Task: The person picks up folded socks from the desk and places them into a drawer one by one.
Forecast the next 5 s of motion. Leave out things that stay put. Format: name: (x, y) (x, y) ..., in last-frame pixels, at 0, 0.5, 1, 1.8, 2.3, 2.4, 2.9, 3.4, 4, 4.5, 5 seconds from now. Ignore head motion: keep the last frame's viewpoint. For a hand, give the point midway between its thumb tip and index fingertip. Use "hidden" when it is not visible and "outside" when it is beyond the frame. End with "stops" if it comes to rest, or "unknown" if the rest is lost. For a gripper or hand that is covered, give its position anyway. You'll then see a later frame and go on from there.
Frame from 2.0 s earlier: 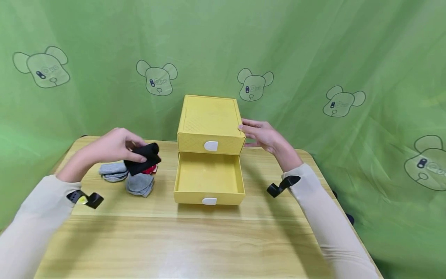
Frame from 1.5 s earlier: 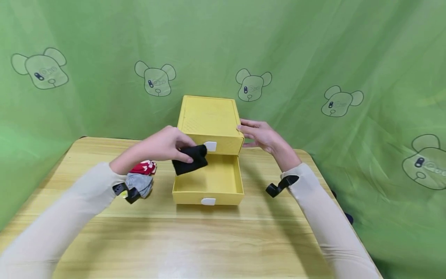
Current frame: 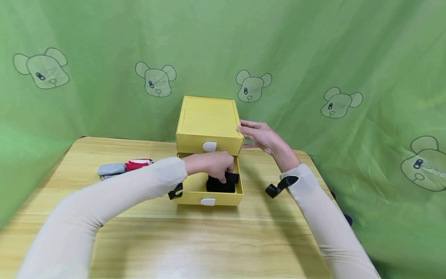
folded gray socks: (139, 185) (139, 185) (139, 185) (139, 185) (139, 186) (138, 187) (136, 189) (136, 190) (135, 186) (145, 168) (181, 162)
left hand: (234, 179) (236, 180) (230, 162) (162, 167) (153, 180) (152, 181) (149, 186) (150, 188) (150, 183) (161, 166) (195, 159)

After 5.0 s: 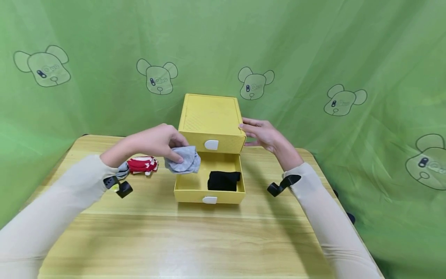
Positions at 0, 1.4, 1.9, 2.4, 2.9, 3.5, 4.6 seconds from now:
folded gray socks: (183, 160) (194, 177) (195, 181) (194, 182) (193, 178) stops
left hand: (197, 158) (207, 172) (210, 176) (209, 177) (225, 167) (231, 215) (223, 193)

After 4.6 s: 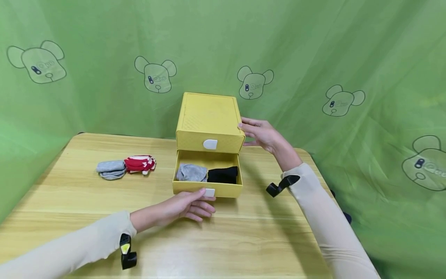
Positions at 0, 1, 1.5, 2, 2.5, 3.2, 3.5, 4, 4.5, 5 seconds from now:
yellow drawer with white handle: (208, 177) (208, 167) (208, 162) stops
yellow drawer with white handle: hidden hidden (216, 175) (216, 175) (216, 175) (216, 175) (205, 174) (205, 176) (205, 185) (206, 187)
left hand: (221, 193) (222, 172) (221, 165) (221, 163) (221, 163) (213, 177) (217, 177) (217, 181) (216, 197) (216, 199)

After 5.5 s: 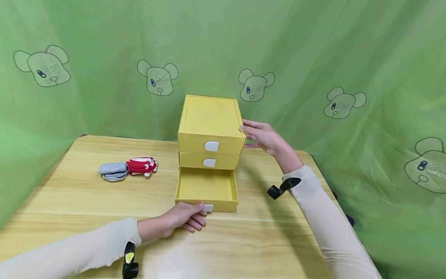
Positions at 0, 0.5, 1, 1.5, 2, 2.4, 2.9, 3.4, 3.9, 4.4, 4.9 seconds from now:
folded red and white striped socks: (142, 166) (142, 166) (142, 166) (142, 166) (142, 170) (142, 170) (144, 170) (162, 168) (196, 182) (215, 187) (220, 191)
left hand: (217, 209) (217, 220) (199, 198) (165, 155) (157, 162) (157, 166) (160, 164) (177, 163) (211, 177) (230, 182) (233, 186)

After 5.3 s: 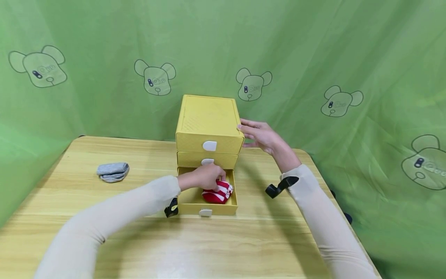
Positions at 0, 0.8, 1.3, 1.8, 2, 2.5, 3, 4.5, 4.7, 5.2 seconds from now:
folded gray socks: (113, 172) (113, 172) (113, 172) (113, 172) (113, 172) (115, 173) (115, 175) (181, 179) (185, 181) (193, 189)
left hand: (231, 187) (234, 180) (176, 152) (130, 150) (126, 156) (128, 166) (130, 170) (195, 175) (199, 178) (208, 185)

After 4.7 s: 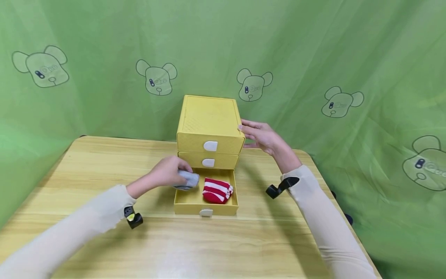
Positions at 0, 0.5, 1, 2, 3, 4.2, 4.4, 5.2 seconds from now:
folded gray socks: (186, 181) (194, 189) (193, 194) (191, 194) (192, 185) stops
yellow drawer with white handle: (206, 194) (206, 194) (206, 194) (206, 194) (206, 194) (206, 192) (205, 190) (206, 182)
left hand: (199, 177) (209, 185) (209, 191) (206, 189) (220, 221) (216, 211) (215, 207) (217, 192)

